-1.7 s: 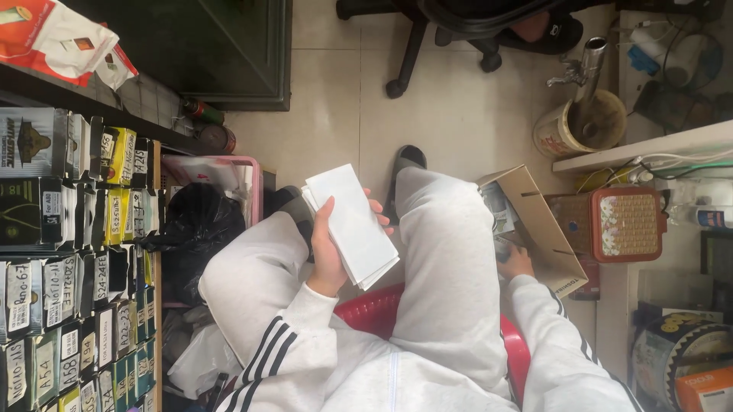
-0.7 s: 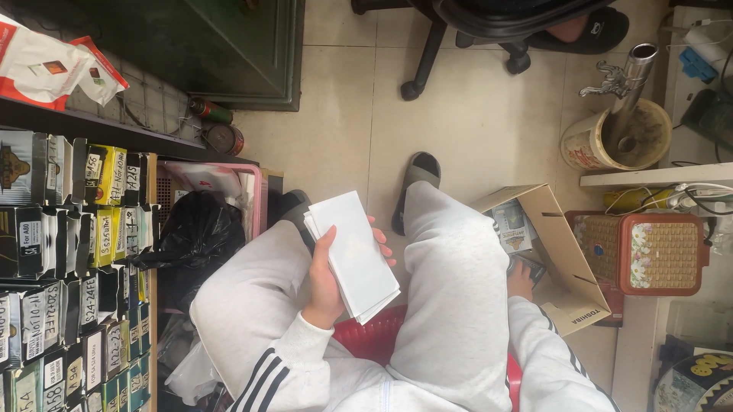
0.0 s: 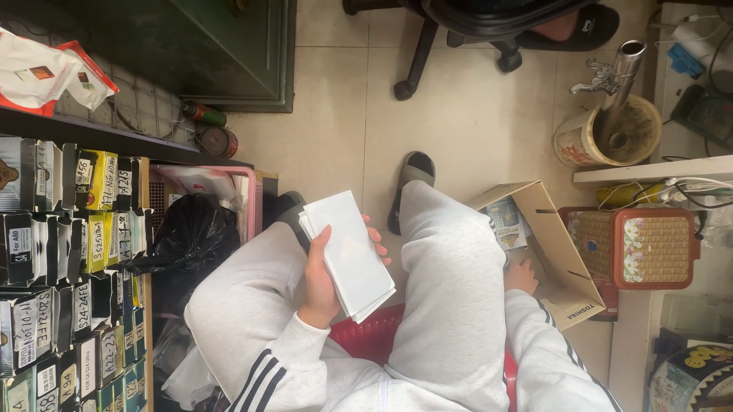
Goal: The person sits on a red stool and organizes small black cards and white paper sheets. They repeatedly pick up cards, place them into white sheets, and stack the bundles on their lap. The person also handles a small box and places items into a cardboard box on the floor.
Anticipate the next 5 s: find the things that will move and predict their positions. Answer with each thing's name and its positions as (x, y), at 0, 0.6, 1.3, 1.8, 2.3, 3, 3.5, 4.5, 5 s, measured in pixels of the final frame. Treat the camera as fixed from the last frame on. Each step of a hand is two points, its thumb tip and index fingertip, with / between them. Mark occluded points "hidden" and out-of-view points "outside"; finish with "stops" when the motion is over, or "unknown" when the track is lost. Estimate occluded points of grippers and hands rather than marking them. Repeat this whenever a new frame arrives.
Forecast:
stack of white paper sleeves: (347, 255) (307, 275) (255, 262) (232, 259) (234, 259) (219, 263) (211, 270) (211, 258) (236, 246)
black and silver screen protector box: (538, 247) (562, 215) (326, 168) (360, 214) (349, 217) (304, 229) (309, 236) (303, 253) (282, 244)
left hand: (329, 226)/(367, 216) (278, 250)/(318, 233) (216, 251)/(260, 214) (184, 266)/(218, 218) (196, 250)/(214, 226) (182, 252)/(195, 232) (180, 260)/(185, 237) (237, 233)/(175, 240) (276, 254)/(210, 222)
right hand: (500, 272)/(508, 265) (553, 231)/(585, 253) (337, 205)/(322, 173) (358, 247)/(316, 232) (347, 251)/(303, 236) (334, 243)/(284, 213) (321, 254)/(274, 229) (294, 268)/(260, 240) (294, 251)/(272, 226)

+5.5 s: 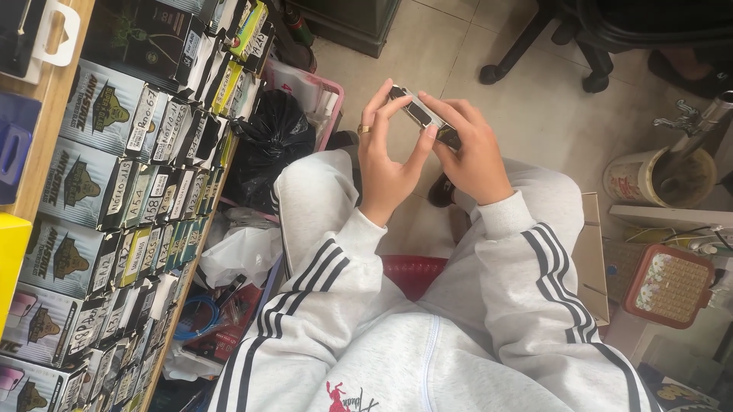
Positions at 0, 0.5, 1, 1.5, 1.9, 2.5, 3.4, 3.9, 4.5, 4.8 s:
black and silver screen protector box: (425, 117) (425, 114) (408, 119) (419, 132) (429, 127) (429, 121) (432, 123) (432, 122) (433, 117) (437, 117)
left hand: (433, 130)/(410, 98) (434, 131)/(425, 96) (426, 122)/(375, 78) (391, 115)/(411, 87) (414, 125)/(417, 79) (407, 123)/(422, 85) (418, 127)/(418, 97) (419, 127)/(419, 97) (402, 118)/(410, 90) (407, 124)/(418, 96)
right hand: (426, 135)/(421, 97) (432, 130)/(424, 93) (410, 146)/(404, 100) (398, 182)/(421, 80) (401, 178)/(435, 90) (402, 166)/(438, 83) (407, 166)/(440, 95) (407, 167)/(440, 94) (404, 157)/(451, 73) (410, 150)/(457, 70)

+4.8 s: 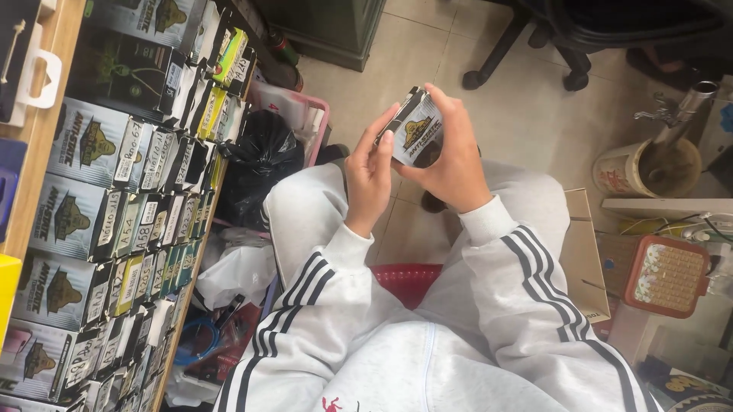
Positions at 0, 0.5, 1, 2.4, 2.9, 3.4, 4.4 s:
left hand: (386, 137)/(394, 109) (405, 140)/(379, 96) (412, 141)/(405, 112) stops

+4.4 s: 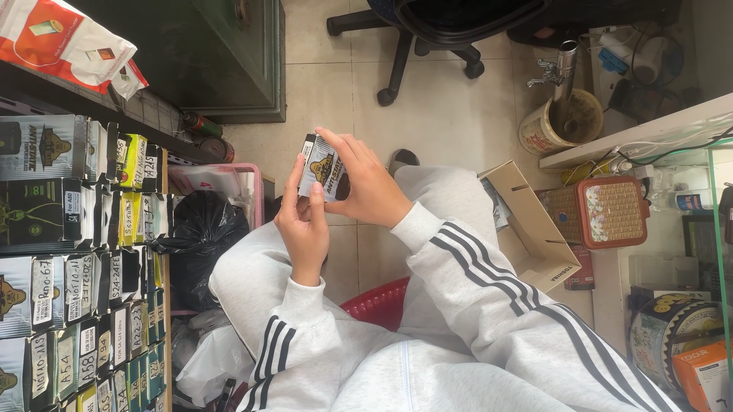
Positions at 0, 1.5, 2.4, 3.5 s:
black and silver screen protector box: (324, 168) (324, 169) (395, 121) (500, 242)
left hand: (314, 186)/(300, 158) (314, 186)/(300, 160) (302, 185)/(272, 157) (339, 178)/(315, 151)
right hand: (319, 206)/(317, 129) (319, 207)/(316, 129) (357, 140)/(423, 66) (519, 225)/(519, 240)

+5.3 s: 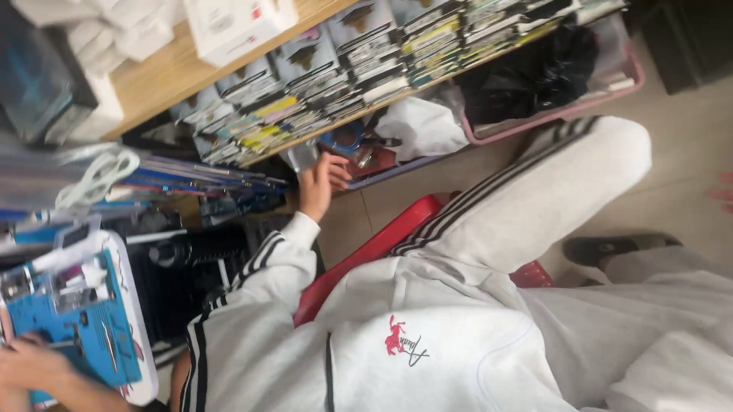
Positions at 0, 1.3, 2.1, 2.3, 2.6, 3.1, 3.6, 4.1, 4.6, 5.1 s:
screen protector box with purple phone picture: (302, 157) (276, 245) outside outside outside outside outside outside outside outside
stack of white paper sleeves: hidden hidden hidden hidden hidden hidden hidden hidden (699, 152) outside
left hand: (322, 156)/(347, 165) (254, 273)/(264, 258) outside outside outside/(693, 154) outside (707, 104)/(730, 108) (696, 143)/(717, 133) (731, 148)/(721, 128) outside
right hand: (693, 173)/(699, 166) (618, 201)/(620, 183) outside outside outside outside outside outside outside outside

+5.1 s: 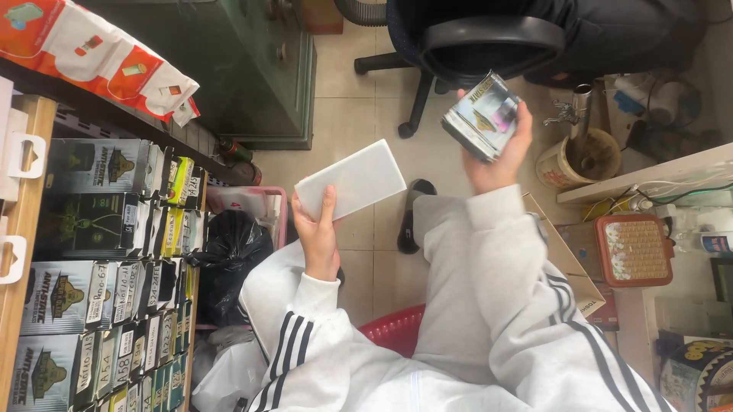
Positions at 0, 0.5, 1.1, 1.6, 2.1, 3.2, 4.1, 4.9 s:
screen protector box with purple phone picture: (484, 117) (543, 250) (541, 294) (544, 284) hidden (565, 282) stops
stack of white paper sleeves: (350, 182) (344, 191) (345, 205) (342, 210) (332, 214) (349, 201) (347, 194) (348, 190)
left hand: (328, 185)/(309, 179) (319, 183)/(313, 177) (326, 189)/(332, 179) (345, 190)/(336, 184) (310, 195)/(349, 181) (351, 181)/(370, 182) (366, 191)/(350, 186) (370, 200)/(352, 186)
right hand: (519, 101)/(502, 93) (544, 234)/(541, 230) (550, 294)/(533, 298) (576, 286)/(561, 293) (409, 151)/(399, 146) (354, 168)/(359, 168) (366, 150)/(362, 138) (388, 133)/(379, 148)

